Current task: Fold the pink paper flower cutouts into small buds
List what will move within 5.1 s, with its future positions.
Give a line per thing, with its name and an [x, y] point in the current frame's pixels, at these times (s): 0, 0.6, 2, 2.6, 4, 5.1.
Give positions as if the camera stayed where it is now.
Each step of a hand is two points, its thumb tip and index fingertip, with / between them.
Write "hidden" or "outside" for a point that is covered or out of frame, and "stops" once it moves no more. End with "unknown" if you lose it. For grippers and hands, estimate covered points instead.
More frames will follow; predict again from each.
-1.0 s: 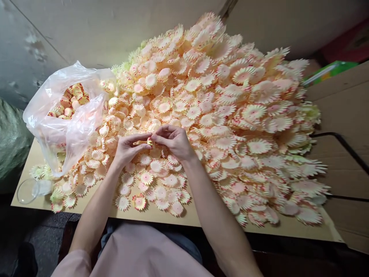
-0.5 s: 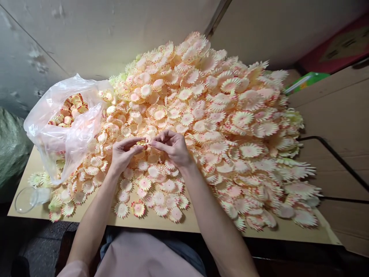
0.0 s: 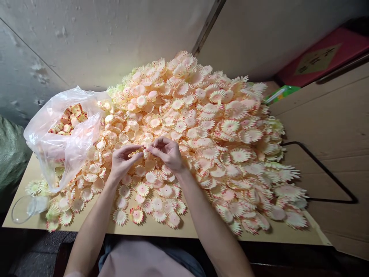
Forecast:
left hand: [142, 156]/[140, 148] [139, 152]/[139, 151] [139, 151]/[139, 154] [140, 153]/[140, 153] [139, 154]/[139, 155] [141, 155]/[140, 156]
right hand: [149, 151]/[155, 149] [145, 152]/[155, 148] [144, 155]/[150, 150] [143, 153]/[149, 152] [143, 153]/[145, 148] [143, 154]/[145, 150]

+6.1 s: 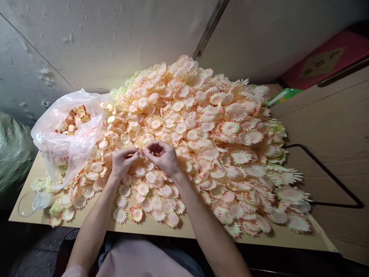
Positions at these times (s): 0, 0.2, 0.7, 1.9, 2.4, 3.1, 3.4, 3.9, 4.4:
small stack of pink paper flower cutouts: [141, 152] [140, 152] [125, 147] [135, 146] [140, 150] [141, 150] [141, 150] [143, 152] [136, 149]
left hand: [140, 153]/[140, 153] [140, 153]/[140, 152] [129, 146]/[129, 146] [136, 149]/[134, 144] [141, 154]/[138, 144] [143, 156]/[140, 147] [142, 156]/[140, 146] [143, 158]/[143, 149] [137, 153]/[135, 147]
right hand: [144, 153]/[146, 150] [150, 150]/[150, 149] [162, 147]/[163, 148] [148, 151]/[154, 144] [144, 156]/[142, 153] [145, 155]/[143, 155] [145, 154]/[142, 156] [146, 152]/[145, 155] [145, 150]/[145, 153]

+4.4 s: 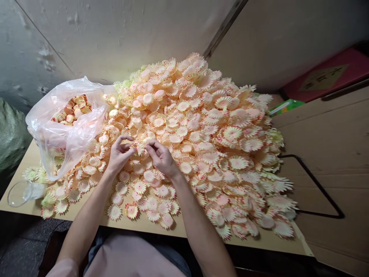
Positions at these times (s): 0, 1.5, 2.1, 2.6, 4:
small stack of pink paper flower cutouts: [136, 145] [142, 147] stops
left hand: [138, 149]/[135, 143] [141, 150]/[141, 152] stops

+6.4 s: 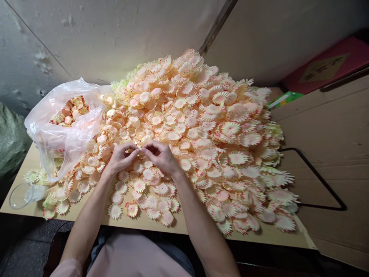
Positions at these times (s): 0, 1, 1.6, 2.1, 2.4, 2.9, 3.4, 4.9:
right hand: [142, 152]/[142, 152] [152, 139]/[153, 142] [144, 144]/[144, 147] [143, 147]/[140, 149] stops

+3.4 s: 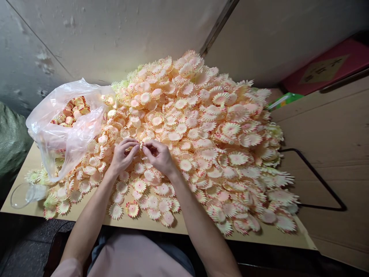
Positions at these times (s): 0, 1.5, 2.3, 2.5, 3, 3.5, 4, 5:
left hand: [140, 147]/[141, 148] [141, 148]/[139, 149] [143, 151]/[141, 150] [140, 149]/[140, 150] [142, 151]/[140, 151] [142, 151]/[139, 151] [138, 148]/[136, 151] [140, 150]/[136, 154]
right hand: [143, 148]/[142, 150] [143, 148]/[143, 151] [143, 148]/[142, 151] [146, 145]/[145, 147] [144, 148]/[143, 150] [144, 149]/[142, 152] [150, 142]/[150, 145] [149, 143]/[151, 146]

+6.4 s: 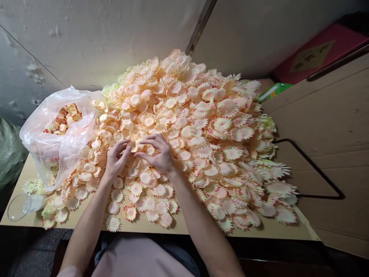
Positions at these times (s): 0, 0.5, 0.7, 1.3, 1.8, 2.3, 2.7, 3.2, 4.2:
left hand: [131, 149]/[131, 143] [134, 154]/[134, 148] [134, 156]/[133, 150] [135, 157]/[136, 150] [135, 153]/[135, 152] [134, 151]/[135, 152] [134, 152]/[135, 153] [125, 148]/[125, 150] [131, 153]/[131, 151]
right hand: [137, 151]/[139, 144] [137, 152]/[135, 151] [137, 153]/[134, 152] [139, 150]/[137, 152] [138, 151]/[136, 152] [139, 151]/[137, 153] [137, 151]/[139, 152] [165, 131]/[169, 135] [161, 132]/[161, 134]

